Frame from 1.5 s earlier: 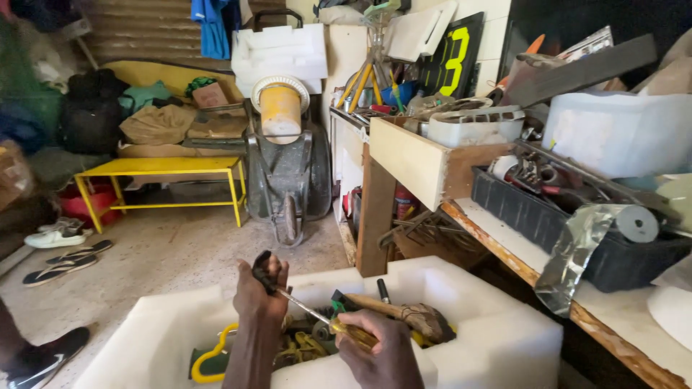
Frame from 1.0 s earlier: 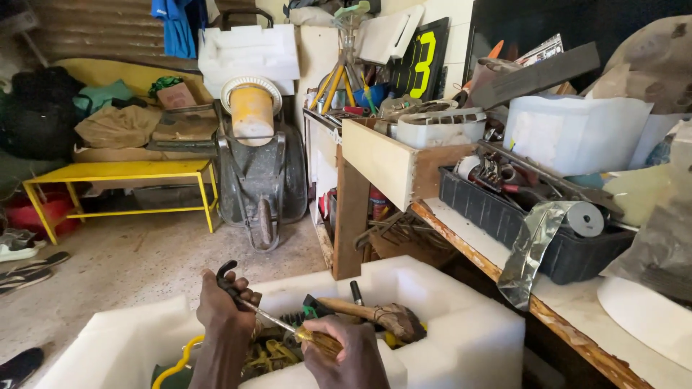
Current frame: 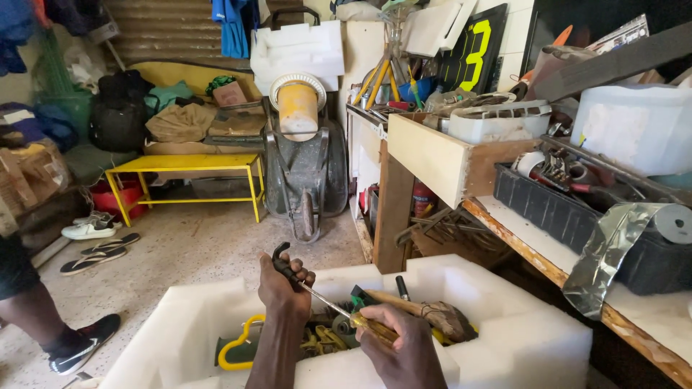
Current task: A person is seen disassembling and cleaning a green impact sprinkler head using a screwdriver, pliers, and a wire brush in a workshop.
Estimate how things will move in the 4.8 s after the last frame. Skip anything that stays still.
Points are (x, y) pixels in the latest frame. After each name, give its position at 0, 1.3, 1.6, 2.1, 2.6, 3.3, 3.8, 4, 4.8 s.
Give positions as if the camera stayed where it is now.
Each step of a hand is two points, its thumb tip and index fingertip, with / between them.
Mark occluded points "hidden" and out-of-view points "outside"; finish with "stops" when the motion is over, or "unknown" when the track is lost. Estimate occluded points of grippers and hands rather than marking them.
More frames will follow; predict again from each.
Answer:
yellow-handled screwdriver: (355, 318) (356, 311) (354, 307) (351, 306) (359, 302) stops
right hand: (358, 329)/(359, 311) (362, 325)/(362, 313) (371, 305)/(368, 307) (361, 324)/(368, 311) (373, 302)/(375, 304) (375, 301)/(376, 302) (377, 298)/(378, 305) (379, 295)/(387, 288) (388, 302)/(376, 300)

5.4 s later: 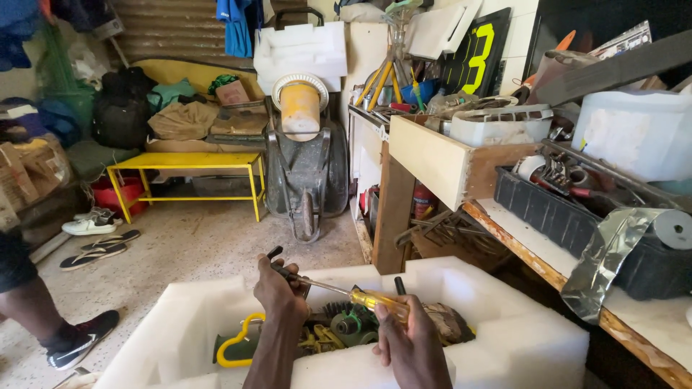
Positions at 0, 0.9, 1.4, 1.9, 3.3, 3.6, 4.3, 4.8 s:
yellow-handled screwdriver: (356, 295) (355, 300) (355, 301) (355, 300) (357, 300) (358, 297) (382, 299) hidden
small black sprinkler part: (281, 268) (283, 268) (282, 268) (282, 268) (283, 267) (284, 266) (238, 266) (257, 273)
left hand: (262, 257)/(282, 261) (264, 256)/(285, 261) (262, 257)/(284, 262) (265, 258)/(285, 262) (266, 255)/(286, 260) (265, 253)/(286, 258) (222, 246)/(238, 253) (268, 266)/(276, 278)
right hand: (378, 304)/(373, 306) (393, 300)/(390, 283) (383, 306)/(379, 296) (383, 302)/(380, 299) (383, 305)/(373, 309) (388, 294)/(375, 311) (413, 302)/(404, 292) (419, 324)/(407, 318)

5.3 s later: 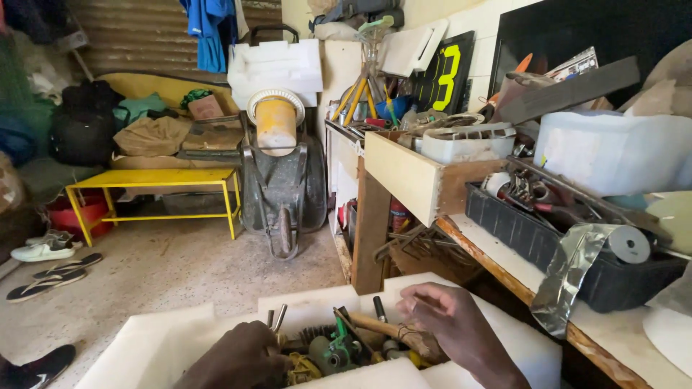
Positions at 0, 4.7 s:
left hand: (285, 362)/(274, 370) (435, 166)/(444, 163)
right hand: (403, 301)/(398, 292) (362, 347)/(364, 334)

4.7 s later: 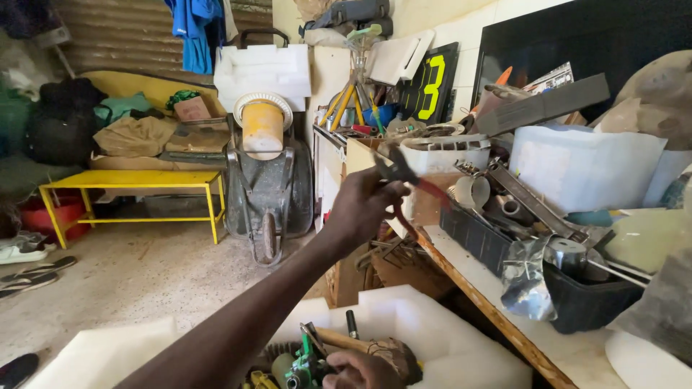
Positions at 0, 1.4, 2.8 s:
red-handled pliers: (407, 182) (356, 306) (325, 331)
three-armed metal sprinkler: hidden (221, 347) (223, 371)
green impact sprinkler head: (302, 365) (276, 371) outside
left hand: (400, 185)/(411, 182) (261, 379)/(269, 377) outside
right hand: (322, 375)/(328, 359) (351, 324)/(357, 351) (321, 347)/(313, 376)

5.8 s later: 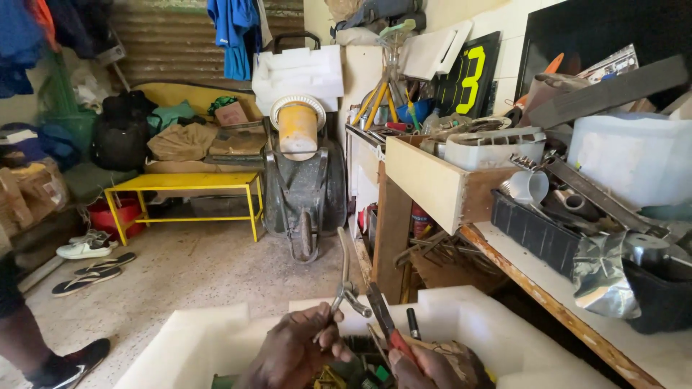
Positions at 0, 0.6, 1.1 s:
red-handled pliers: (388, 326) (398, 287) (368, 282)
three-armed metal sprinkler: (345, 292) (364, 313) (339, 319)
left hand: (326, 310)/(342, 319) (360, 330)/(369, 350) (354, 335)/(348, 285)
right hand: (393, 356)/(389, 339) (374, 313)/(381, 319) (351, 324)/(367, 337)

